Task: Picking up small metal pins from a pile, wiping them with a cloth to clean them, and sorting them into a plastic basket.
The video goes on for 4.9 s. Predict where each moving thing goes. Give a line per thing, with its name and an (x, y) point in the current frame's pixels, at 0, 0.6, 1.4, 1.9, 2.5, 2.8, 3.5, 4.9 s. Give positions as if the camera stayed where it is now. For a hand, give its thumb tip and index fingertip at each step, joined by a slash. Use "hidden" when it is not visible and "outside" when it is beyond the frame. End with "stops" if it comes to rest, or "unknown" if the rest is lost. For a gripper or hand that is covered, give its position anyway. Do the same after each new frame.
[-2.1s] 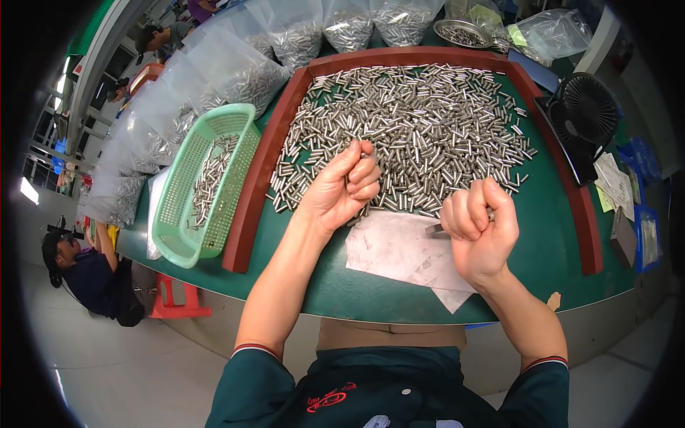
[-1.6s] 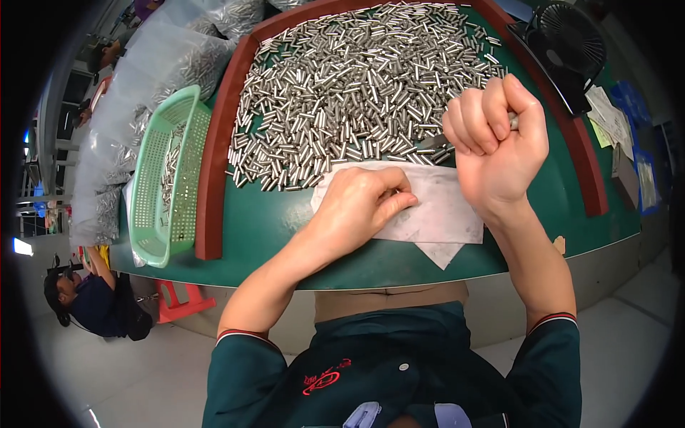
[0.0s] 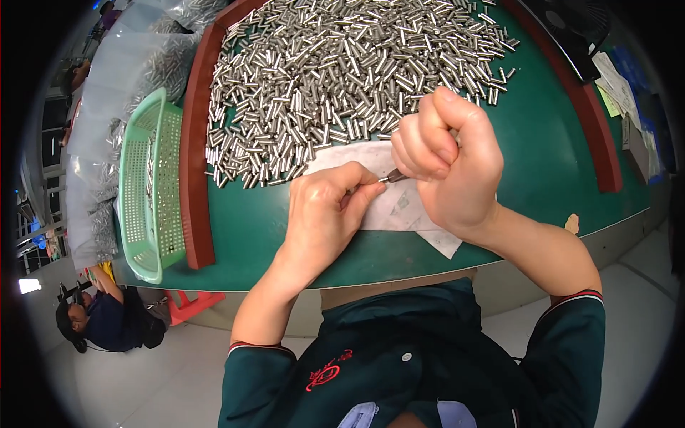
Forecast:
small metal pin: (382, 180) (382, 180) (382, 174) (318, 147) hidden hidden hidden hidden
left hand: (373, 188)/(364, 187) (373, 188)/(364, 188) (374, 181)/(366, 179) (305, 145)/(324, 140) (83, 187)/(102, 171) (141, 131)/(128, 128) (292, 72)/(289, 69) (298, 94)/(310, 84)
right hand: (437, 89)/(452, 154) (443, 87)/(459, 146) (422, 118)/(439, 164) (423, 97)/(445, 155) (427, 100)/(446, 157) unknown

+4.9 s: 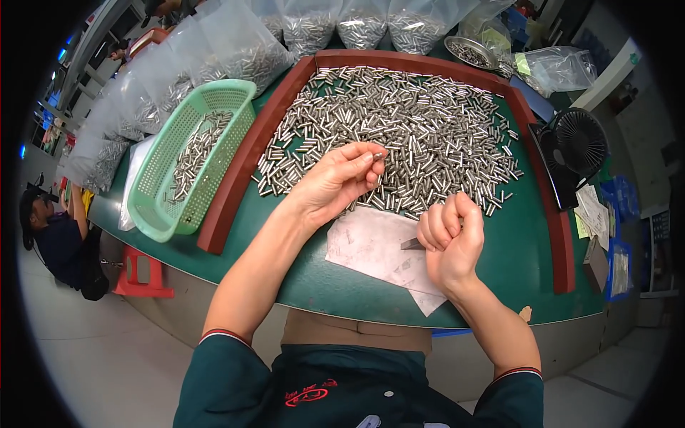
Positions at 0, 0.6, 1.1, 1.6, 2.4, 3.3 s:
metal scraper blade: (412, 245) (407, 243) (402, 242) stops
small metal pin: (378, 157) (386, 242) (385, 243) (385, 243) (386, 238) hidden
left hand: (372, 158)/(380, 156) (374, 246)/(374, 242) (374, 246)/(372, 242) (373, 246)/(372, 242) (375, 239)/(372, 235) (340, 132)/(336, 131)
right hand: (461, 192)/(454, 231) (461, 198)/(454, 239) (454, 199)/(448, 241) (452, 199)/(446, 240) (420, 201)/(420, 239) (427, 223)/(432, 258)

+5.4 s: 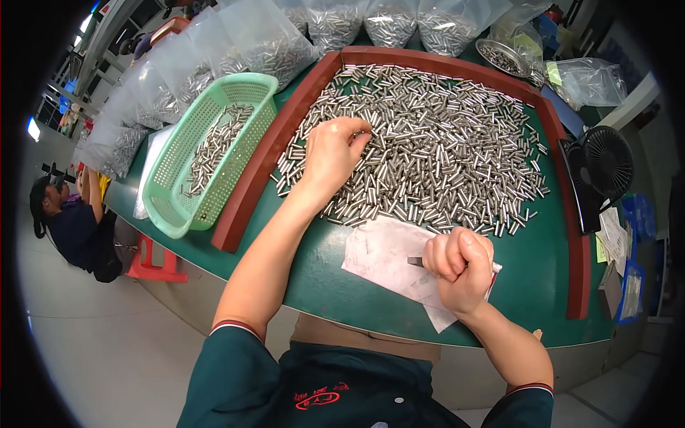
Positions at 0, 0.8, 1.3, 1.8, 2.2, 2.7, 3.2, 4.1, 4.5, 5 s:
metal scraper blade: (416, 261) (418, 264) (435, 250) (431, 251) (427, 251) (426, 253) (424, 253) (425, 253) (427, 254) (420, 252)
small metal pin: hidden (386, 145) (406, 246) (406, 247) (406, 248) (406, 246) (401, 215) hidden hidden hidden
left hand: (365, 136)/(365, 127) (377, 148)/(382, 148) (398, 246)/(390, 240) (399, 249)/(389, 241) (398, 249)/(389, 243) (398, 249)/(389, 241) (394, 214)/(400, 210) (429, 143)/(422, 144) (434, 156)/(431, 143) (408, 147)/(417, 143)
right hand: (461, 233)/(458, 272) (467, 233)/(462, 271) (499, 210)/(485, 250) unknown

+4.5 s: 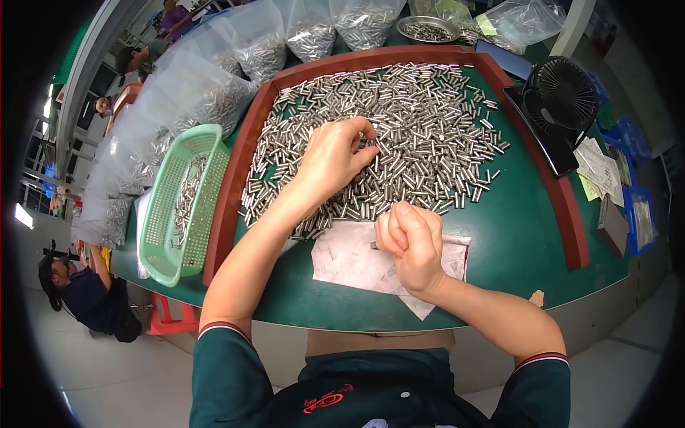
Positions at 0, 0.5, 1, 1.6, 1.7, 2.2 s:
left hand: (371, 150)/(365, 138) (332, 152)/(341, 146) (327, 154)/(341, 148) (342, 162)/(358, 152) (351, 168)/(362, 158) (243, 275)/(247, 266)
right hand: (397, 205)/(404, 245) (399, 205)/(407, 244) (402, 200)/(410, 242) (396, 207)/(404, 246) (393, 211)/(403, 248) (411, 195)/(417, 236)

